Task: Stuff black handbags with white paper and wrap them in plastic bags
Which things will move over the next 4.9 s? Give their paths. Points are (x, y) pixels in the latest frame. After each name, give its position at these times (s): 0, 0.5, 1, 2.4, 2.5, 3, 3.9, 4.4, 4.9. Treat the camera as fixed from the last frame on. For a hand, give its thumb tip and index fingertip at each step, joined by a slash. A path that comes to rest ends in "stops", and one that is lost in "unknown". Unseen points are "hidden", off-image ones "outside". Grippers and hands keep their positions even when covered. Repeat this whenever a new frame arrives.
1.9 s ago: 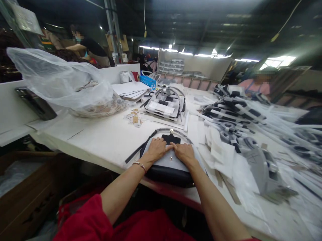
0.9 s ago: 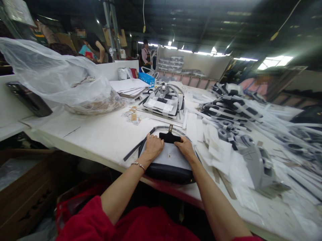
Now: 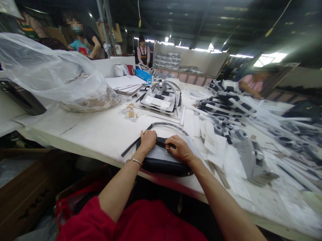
black handbag with gold clasp and white cover sheet: (165, 155) (164, 155) (164, 155) (162, 153) (161, 153) (162, 152) (167, 151) (167, 151) (166, 148)
left hand: (154, 136)/(156, 138) (154, 135)/(156, 137) (154, 135)/(156, 138) (167, 167)/(163, 166) (167, 167)/(163, 166) (167, 168)/(162, 164) (160, 161)/(159, 149) (150, 163)/(156, 151) (157, 158)/(160, 152)
right hand: (169, 146)/(165, 145) (170, 153)/(163, 151) (168, 154)/(164, 151) (166, 154)/(164, 157) (165, 154)/(165, 157) (167, 155)/(165, 157) (174, 159)/(171, 150) (176, 171)/(172, 153) (175, 163)/(172, 154)

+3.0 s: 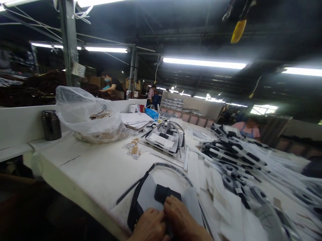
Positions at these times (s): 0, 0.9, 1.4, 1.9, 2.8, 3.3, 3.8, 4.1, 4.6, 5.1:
black handbag with gold clasp and white cover sheet: (164, 208) (169, 206) (170, 206) (169, 202) (169, 203) (167, 203) (167, 202) (167, 202) stops
left hand: (168, 239)/(162, 229) (160, 222)/(160, 202) (148, 224)/(157, 204) (157, 216)/(161, 206) (141, 214)/(158, 209) (153, 212)/(156, 214) (159, 215)/(164, 203) (160, 216)/(166, 206) (156, 226)/(172, 221) (157, 228)/(172, 220)
right hand: (169, 212)/(166, 216) (179, 222)/(175, 206) outside/(176, 211) (179, 229)/(175, 213) (188, 229)/(172, 213) (191, 235)/(172, 210) (189, 236)/(173, 209) (188, 235)/(173, 209) outside/(172, 212) (178, 239)/(173, 212)

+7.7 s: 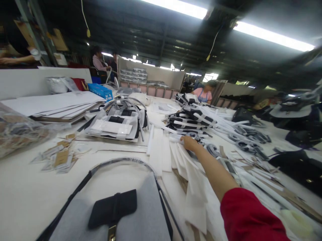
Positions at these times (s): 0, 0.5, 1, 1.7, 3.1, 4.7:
black handbag with gold clasp and white cover sheet: hidden hidden outside outside outside (108, 230)
long strap in white sleeve: hidden (200, 132) outside outside outside outside
right hand: (185, 144)/(181, 140) (192, 127)/(194, 124) (209, 232)/(208, 225) outside outside (193, 171)/(190, 169)

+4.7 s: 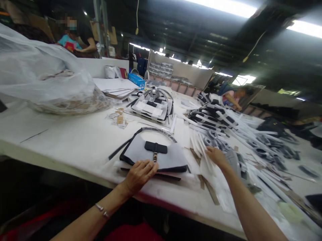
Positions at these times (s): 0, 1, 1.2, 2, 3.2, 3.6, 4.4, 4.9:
long strap in white sleeve: (160, 174) (150, 174) (150, 173) (152, 174) (157, 171) (155, 171) (156, 170) (155, 168)
white rectangular foam pad: (205, 155) (151, 155) (152, 154) (149, 155) (159, 154) (152, 155) stops
left hand: (152, 169)/(158, 165) (151, 170)/(157, 166) (151, 170)/(157, 166) (152, 170)/(157, 166) (150, 173)/(160, 165) (148, 168)/(156, 161) (153, 165)/(160, 157) (150, 164)/(160, 155)
right hand: (205, 150)/(203, 148) (164, 164)/(155, 159) (167, 158)/(158, 152) (159, 157)/(155, 156) (154, 174)/(156, 163) (152, 173)/(156, 162) (158, 163)/(157, 160) (211, 201)/(205, 198)

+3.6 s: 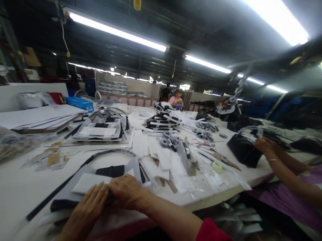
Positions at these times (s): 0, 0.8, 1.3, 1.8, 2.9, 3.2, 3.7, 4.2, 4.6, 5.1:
long strap in white sleeve: (108, 202) (106, 199) (104, 197) (108, 195) (109, 201) (108, 199) (109, 196) (106, 196) (105, 198) (104, 200)
translucent white paper strip: hidden hidden hidden hidden (179, 170) (179, 170) (174, 163) (177, 170) stops
left hand: (97, 203)/(109, 189) (102, 195)/(110, 181) (99, 196)/(108, 179) (99, 197)/(108, 180) (97, 201)/(107, 185) (99, 200)/(107, 184) (99, 199)/(108, 183) stops
right hand: (105, 206)/(110, 190) (111, 189)/(110, 187) (163, 196)/(158, 196) (171, 172)/(174, 162) (159, 144)/(159, 144) (167, 151)/(170, 150) (171, 147)/(170, 147) (175, 154)/(172, 154) (176, 169)/(177, 171) (179, 191)/(174, 180)

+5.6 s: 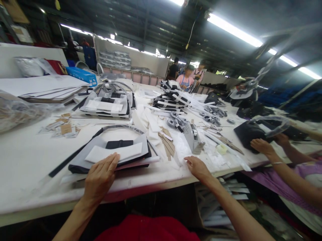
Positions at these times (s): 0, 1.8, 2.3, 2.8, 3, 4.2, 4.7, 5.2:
black handbag with gold clasp and white cover sheet: (115, 154) (114, 154) (115, 157) (115, 155) (115, 155) (106, 153) (100, 149) (112, 150)
long strap in white sleeve: (118, 168) (119, 170) (120, 171) (121, 171) (122, 170) (118, 170) (114, 162) (120, 162)
white rectangular foam pad: (115, 154) (114, 155) (116, 156) (117, 156) (117, 155) (100, 154) (93, 148) (110, 149)
translucent white paper strip: (182, 153) (204, 158) (140, 161) (100, 162) (104, 156) (72, 156) (63, 156) (132, 173)
left hand: (111, 167)/(122, 154) (110, 167)/(120, 157) (114, 166)/(120, 158) (109, 170)/(118, 158) (111, 170)/(119, 158) (97, 169)/(97, 157) (95, 163)/(89, 153) (102, 165)/(112, 151)
right hand: (189, 163)/(184, 160) (214, 155)/(213, 161) unknown

